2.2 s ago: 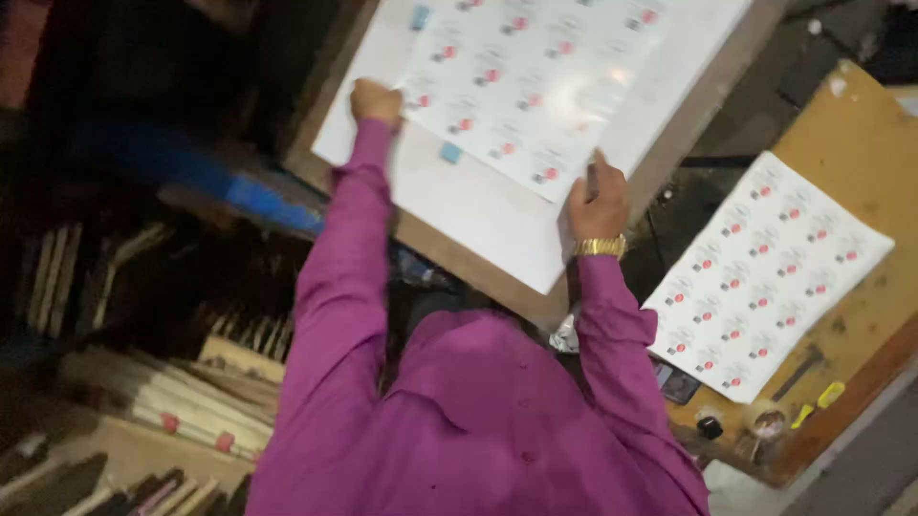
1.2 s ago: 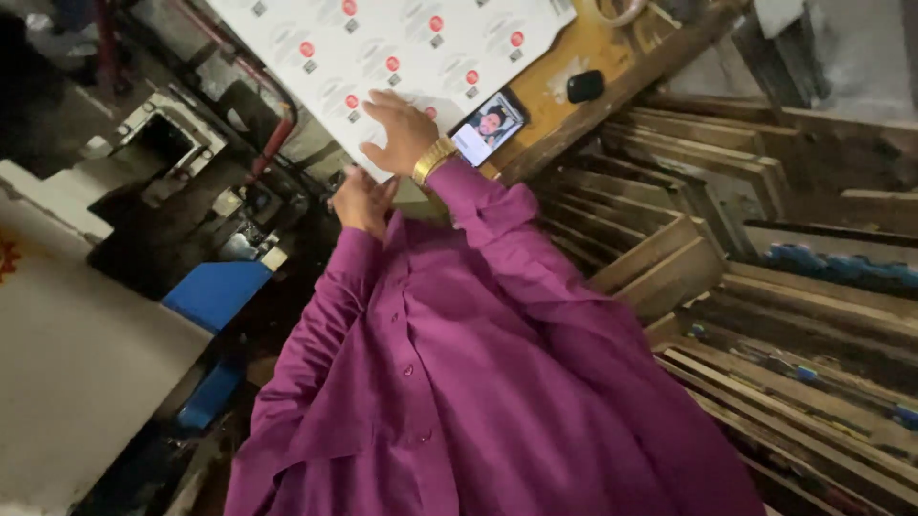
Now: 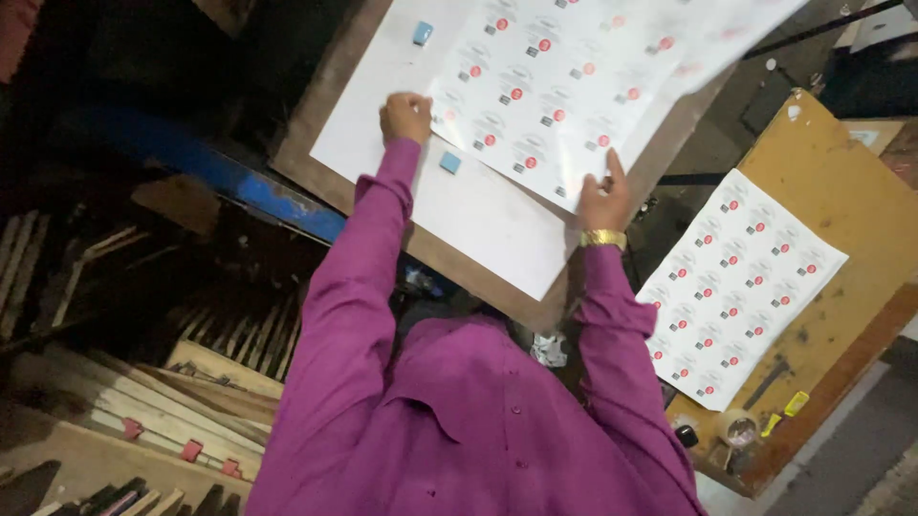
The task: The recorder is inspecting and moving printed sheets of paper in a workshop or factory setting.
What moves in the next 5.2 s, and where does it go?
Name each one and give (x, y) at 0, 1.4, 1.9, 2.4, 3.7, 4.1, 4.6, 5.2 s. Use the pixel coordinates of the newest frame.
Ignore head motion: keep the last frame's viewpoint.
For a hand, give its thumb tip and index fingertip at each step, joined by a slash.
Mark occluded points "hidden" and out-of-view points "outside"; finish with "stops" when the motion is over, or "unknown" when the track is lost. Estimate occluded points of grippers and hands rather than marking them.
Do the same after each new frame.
printed label sheet: (734, 287) (660, 298) (649, 222) (579, 70) hidden hidden hidden hidden
printed label sheet: hidden hidden (737, 296) (737, 296) (689, 304) (686, 309) (645, 189) (510, 73)
left hand: (428, 98)/(420, 104) (614, 296)/(605, 303) (682, 286)/(680, 275) (447, 100)/(440, 107) (603, 309)/(597, 312) (642, 307)/(639, 301) (599, 215)/(596, 216) (379, 80)/(374, 89)
right hand: (592, 178)/(615, 151) (671, 339)/(699, 334) (641, 320)/(641, 301) (626, 170)/(634, 147) (639, 323)/(658, 314) (709, 385)/(709, 394) (681, 280)/(686, 257) (555, 156)/(574, 123)

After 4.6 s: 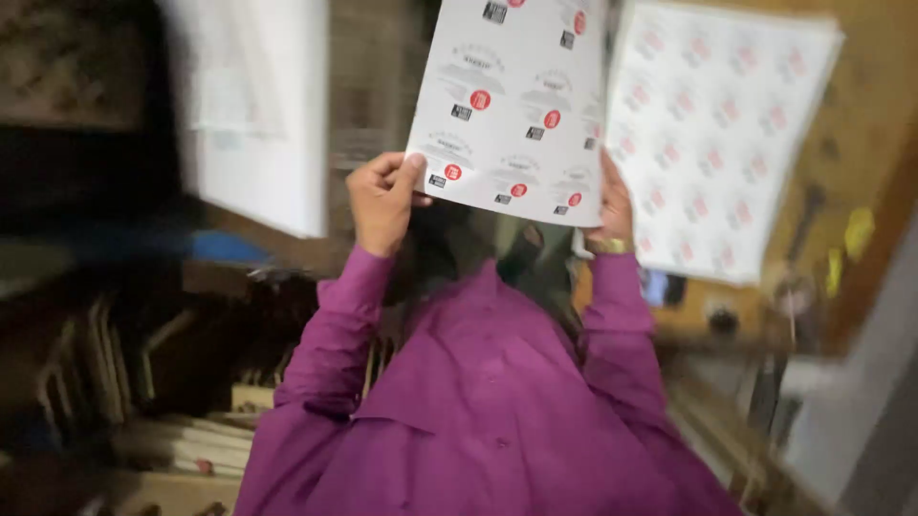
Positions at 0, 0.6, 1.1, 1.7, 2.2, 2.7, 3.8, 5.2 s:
printed label sheet: (514, 100) (358, 54) hidden hidden hidden hidden hidden hidden
printed label sheet: (714, 136) (714, 136) (714, 136) (594, 189) (547, 162) (428, 30) hidden hidden
printed label sheet: hidden hidden hidden hidden (695, 229) (695, 229) (695, 229) (394, 23)
left hand: (415, 158)/(421, 159) (263, 119)/(265, 128) (298, 190)/(308, 193) (555, 216)/(560, 230) (553, 186)/(558, 178) (294, 126)/(293, 143) (516, 262)/(522, 255) (285, 106)/(287, 120)
right hand: (593, 175)/(595, 147) (397, 115)/(394, 76) (557, 216)/(599, 187) (586, 235)/(611, 207) (612, 252)/(622, 228) (471, 104)/(471, 76) (549, 232)/(579, 202) (461, 93)/(459, 65)

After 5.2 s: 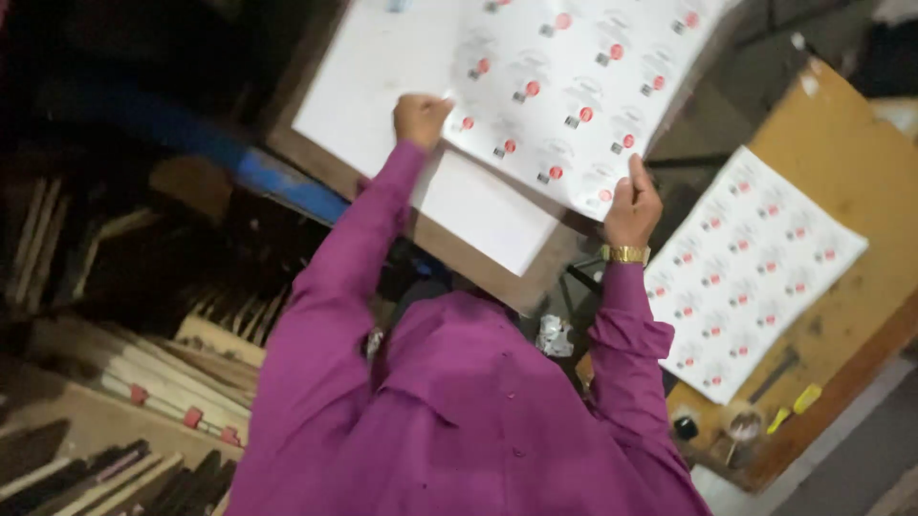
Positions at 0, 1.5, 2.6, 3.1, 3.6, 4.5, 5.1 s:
printed label sheet: (746, 272) (692, 316) (535, 80) (438, 38) hidden hidden hidden
printed label sheet: hidden hidden (742, 287) (742, 287) (742, 287) (703, 280) (547, 75)
left hand: (451, 102)/(441, 113) (612, 293)/(609, 310) (412, 73)/(401, 74) (347, 69)/(347, 55) (591, 322)/(587, 324) (689, 291)/(688, 281) (426, 73)/(412, 71)
right hand: (627, 179)/(638, 156) (618, 306)/(641, 294) (568, 158)/(587, 130) (623, 258)/(643, 237) (617, 313)/(652, 298) (680, 334)/(685, 309) (586, 153)/(610, 124)

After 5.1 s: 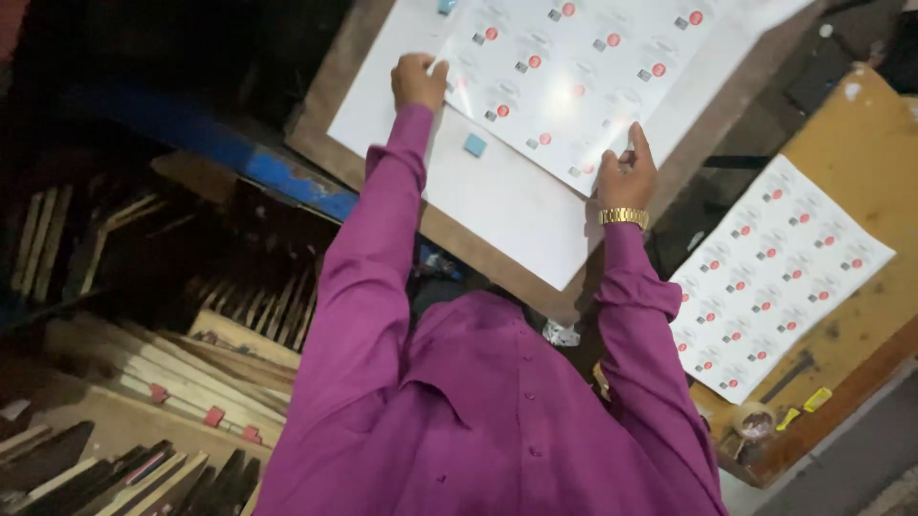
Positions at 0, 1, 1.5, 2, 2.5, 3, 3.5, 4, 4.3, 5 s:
printed label sheet: (767, 275) (767, 275) (729, 312) (747, 224) (539, 50) (905, 167) (782, 239) (711, 281) (755, 259) (585, 44)
left hand: (444, 64)/(429, 61) (598, 319)/(598, 316) (657, 298)/(651, 299) (655, 225)/(649, 219) (420, 35)/(411, 41) (601, 33)/outside (737, 92)/(710, 81) (632, 229)/(625, 231) (729, 235)/(721, 234) (438, 48)/(432, 53)
right hand: (611, 155)/(637, 124) (612, 296)/(643, 284) (672, 334)/(698, 334) (724, 295)/(728, 267) (585, 143)/(608, 111) (861, 291)/(909, 277) unknown

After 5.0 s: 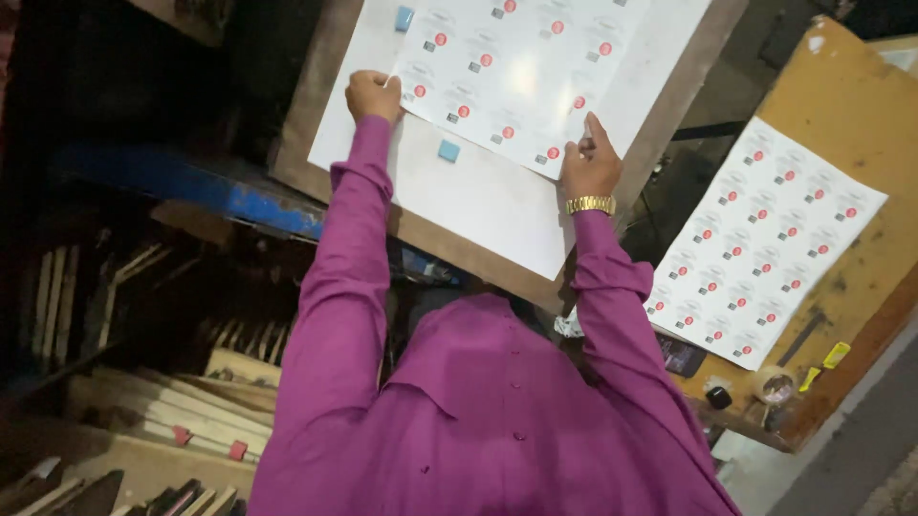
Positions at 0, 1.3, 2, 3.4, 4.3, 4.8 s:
printed label sheet: (519, 64) hidden (460, 69) hidden hidden hidden
printed label sheet: (760, 241) (716, 288) (655, 176) hidden hidden hidden
printed label sheet: hidden hidden (797, 252) (797, 252) (699, 228) (519, 42)
left hand: (394, 82)/(389, 87) (621, 263)/(612, 275) (564, 194)/(561, 193) (593, 306)/(590, 303) (659, 235)/(654, 230) (387, 63)/(380, 69)
right hand: (572, 148)/(593, 116) (657, 331)/(670, 329) (677, 255)/(683, 225) (613, 278)/(638, 257) (652, 281)/(664, 257) (566, 131)/(590, 95)

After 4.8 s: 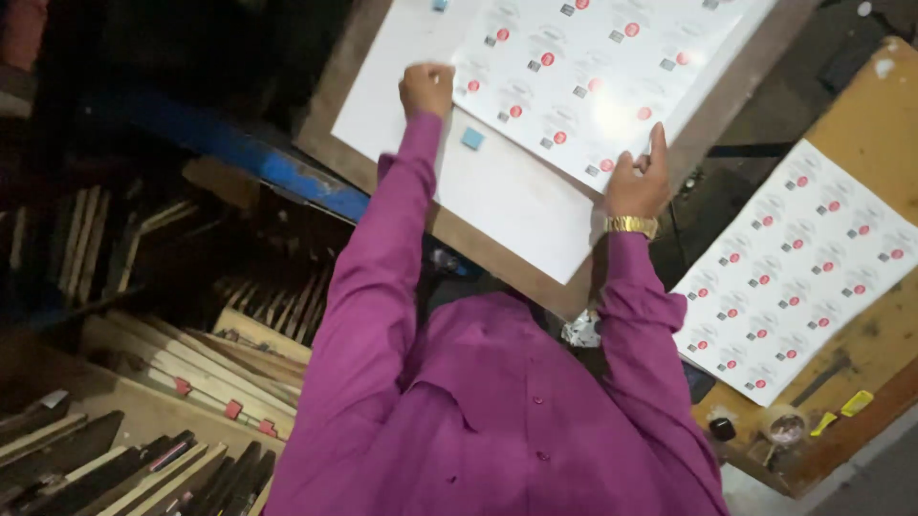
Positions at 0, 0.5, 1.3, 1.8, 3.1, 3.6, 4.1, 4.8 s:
printed label sheet: (595, 64) (505, 13) hidden hidden hidden hidden hidden hidden
printed label sheet: (789, 269) (789, 269) (752, 325) (766, 316) hidden hidden hidden hidden
printed label sheet: hidden hidden hidden (679, 316) (679, 316) (679, 316) (659, 261) (615, 81)
left hand: (452, 67)/(444, 72) (460, 104)/(460, 89) (680, 318)/(660, 325) (744, 295)/(745, 286) (504, 153)/(494, 159) (643, 322)/(639, 322) (711, 309)/(706, 304) (489, 104)/(483, 111)
right hand: (627, 160)/(659, 127) (637, 222)/(656, 194) (671, 306)/(664, 310) (703, 355)/(720, 345) (664, 257)/(695, 238) (653, 299)/(687, 279) unknown

